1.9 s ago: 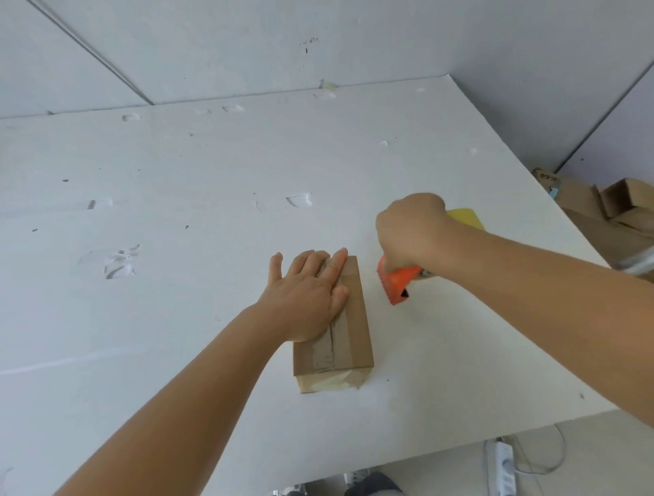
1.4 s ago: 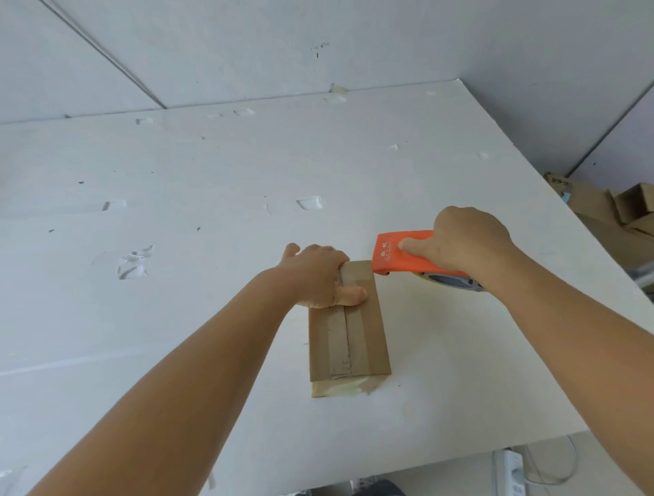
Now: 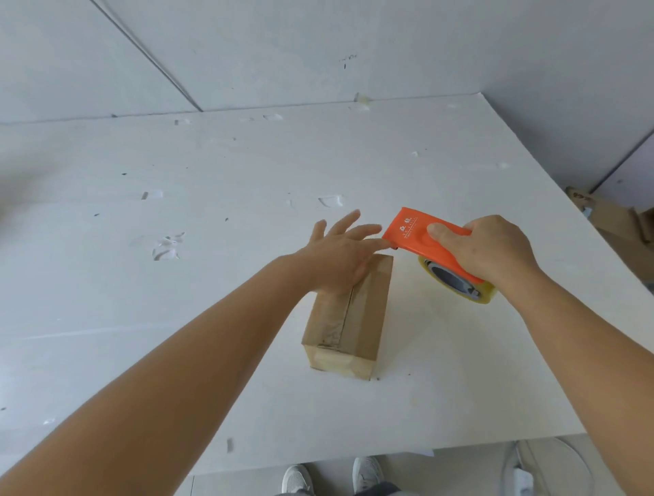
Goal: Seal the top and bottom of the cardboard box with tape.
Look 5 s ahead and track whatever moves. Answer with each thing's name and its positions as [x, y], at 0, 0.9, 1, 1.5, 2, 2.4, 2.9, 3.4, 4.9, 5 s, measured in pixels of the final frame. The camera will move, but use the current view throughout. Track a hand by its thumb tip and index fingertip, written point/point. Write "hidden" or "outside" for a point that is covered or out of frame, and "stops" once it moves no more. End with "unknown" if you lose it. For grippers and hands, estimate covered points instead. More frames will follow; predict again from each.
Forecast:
small brown cardboard box: [348, 317] [364, 307] [366, 309] [374, 312] [355, 275] [346, 277] [336, 291] stops
orange tape dispenser with tape roll: [441, 254] [402, 246] [402, 248] [412, 248] [419, 261] [407, 264] [422, 263] [400, 280] [442, 273] [442, 271]
left hand: [367, 254]/[392, 240] [332, 260]/[329, 270] [341, 267]/[324, 277] [360, 330]/[357, 247] [302, 247]/[345, 219] [346, 311]/[339, 237] [342, 257]/[356, 247] [326, 273]/[334, 282] [374, 275]/[392, 272] [375, 271]/[393, 263]
right hand: [434, 221]/[466, 254] [397, 219]/[426, 247] [396, 221]/[424, 249] [410, 217]/[432, 246] [413, 228]/[435, 264] [396, 237]/[421, 263] [403, 238]/[425, 257] [380, 259]/[410, 274] [451, 244]/[432, 265] [449, 239]/[425, 263]

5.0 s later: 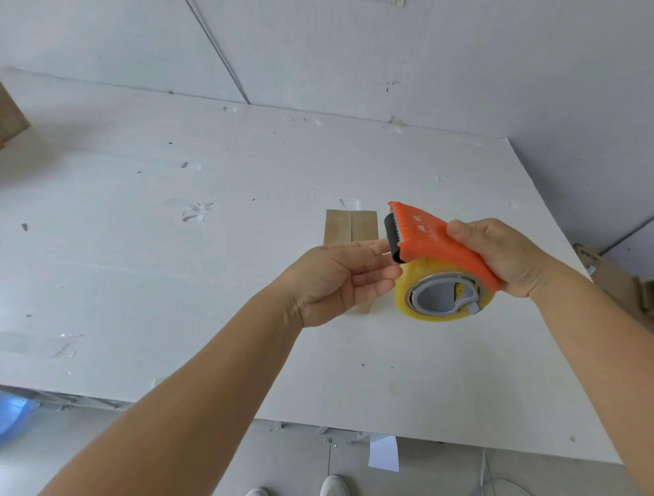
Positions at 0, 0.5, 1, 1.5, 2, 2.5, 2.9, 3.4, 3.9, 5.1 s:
orange tape dispenser with tape roll: [439, 263] [433, 261] [424, 263] [413, 265] [412, 271] [418, 274] [416, 265] [414, 252] [421, 259] [440, 266]
left hand: [382, 252]/[399, 250] [377, 248]/[374, 233] [367, 237]/[374, 250] [376, 220]/[359, 247] [373, 233]/[359, 246] [335, 229]/[328, 238] [338, 262]/[328, 266] [327, 272]/[326, 233] [353, 259]/[359, 265] [302, 263]/[307, 267]
right hand: [450, 230]/[426, 258] [430, 216]/[430, 260] [424, 214]/[423, 259] [414, 212]/[409, 260] [411, 218]/[408, 267] [408, 221]/[412, 259] [403, 227]/[413, 258] [410, 232]/[418, 242] [417, 240]/[423, 250] [415, 245]/[440, 262]

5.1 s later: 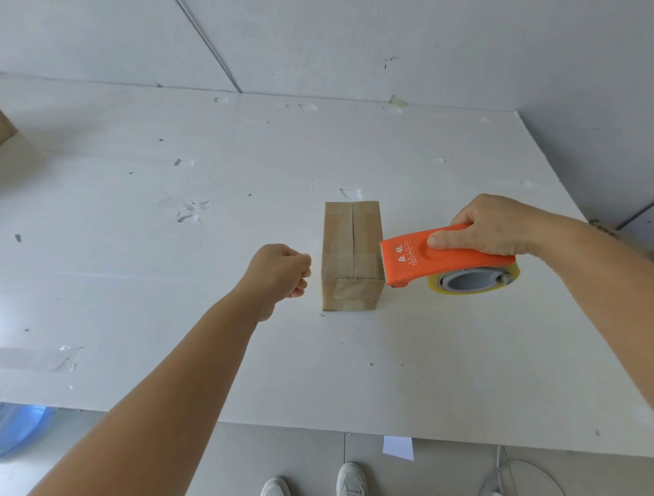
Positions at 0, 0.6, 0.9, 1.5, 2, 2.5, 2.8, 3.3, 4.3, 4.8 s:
orange tape dispenser with tape roll: [450, 260] [443, 272] [446, 271] [450, 270] [487, 279] [444, 273] [447, 273] [473, 270] [470, 300] [470, 300]
left hand: [301, 262]/[306, 267] [318, 270]/[324, 285] [311, 269]/[320, 257] [380, 279]/[382, 253] [378, 278]/[399, 251] [382, 283]/[397, 273] [381, 278]/[400, 269] [376, 277]/[389, 272] [374, 278]/[373, 258] [328, 282]/[332, 268]
right hand: [421, 238]/[449, 254] [421, 254]/[442, 269] [421, 251]/[446, 266] [422, 252]/[445, 267] [452, 264]/[492, 275] [420, 248]/[431, 247] [423, 252]/[415, 242] [471, 250]/[499, 279] [382, 306]/[389, 271] [374, 295]/[372, 288]

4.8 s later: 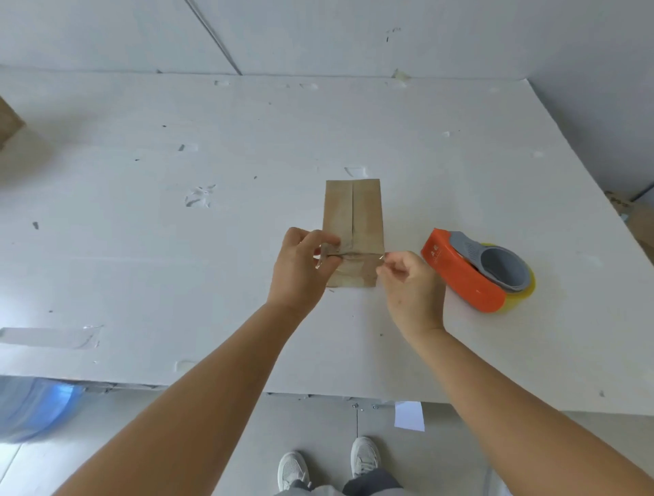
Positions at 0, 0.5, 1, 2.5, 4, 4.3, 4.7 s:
small brown cardboard box: [353, 233] [355, 231] [355, 213] [354, 210] [349, 210] [343, 208] [333, 205]
left hand: [337, 255]/[341, 241] [343, 265]/[335, 242] [333, 274]/[343, 252] [336, 244]/[339, 221] [337, 237]/[335, 217] [337, 227]/[333, 210] [317, 211]/[297, 178]
right hand: [383, 266]/[380, 260] [354, 261]/[386, 254] [369, 270]/[362, 251] [376, 244]/[379, 223] [385, 235]/[380, 218] [371, 231]/[379, 212] [356, 223]/[379, 196]

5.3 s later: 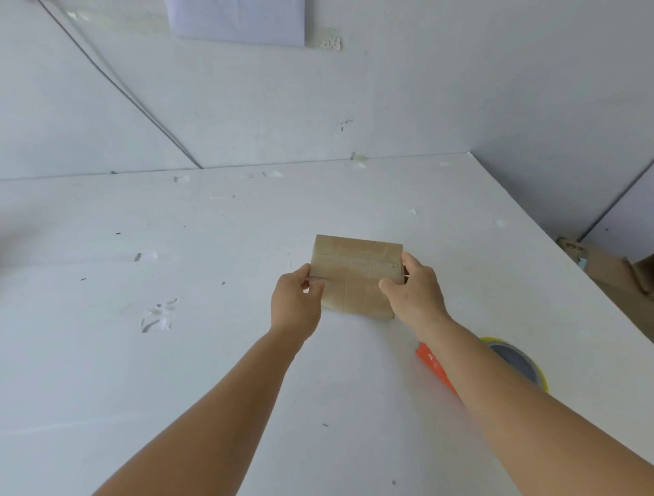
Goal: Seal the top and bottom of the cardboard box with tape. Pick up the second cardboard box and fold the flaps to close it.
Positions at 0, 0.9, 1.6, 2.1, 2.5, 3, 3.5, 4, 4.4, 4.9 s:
small brown cardboard box: [357, 275] [388, 235] [378, 218] [382, 212] [381, 218] stops
left hand: [313, 280]/[324, 277] [368, 245]/[355, 225] [365, 226]/[352, 201] [336, 243]/[325, 207] [175, 366]/[163, 317] outside outside outside outside outside
right hand: [385, 281]/[389, 263] [419, 226]/[433, 205] [403, 216]/[421, 186] [372, 236]/[381, 194] [213, 353]/[223, 297] outside outside outside outside outside

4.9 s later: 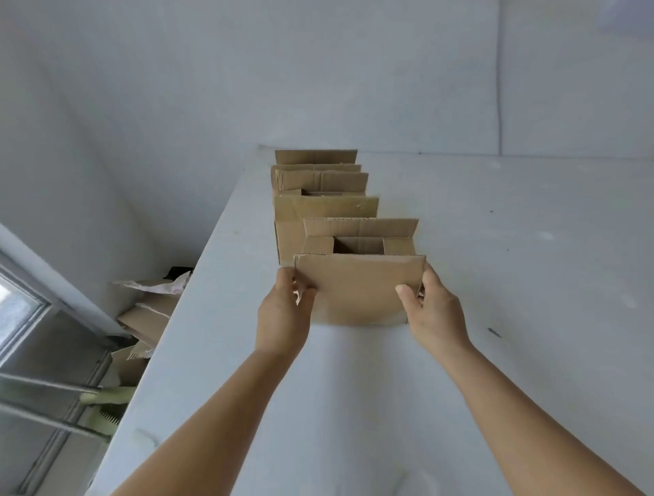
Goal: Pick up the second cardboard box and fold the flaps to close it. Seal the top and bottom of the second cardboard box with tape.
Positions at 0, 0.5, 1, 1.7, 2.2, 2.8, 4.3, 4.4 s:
brown cardboard box with flaps: [359, 276] [585, 334] outside outside outside outside outside outside
left hand: [308, 286]/[302, 278] [523, 327]/[519, 333] outside outside outside outside outside outside
right hand: [401, 284]/[413, 263] outside outside outside outside outside outside outside

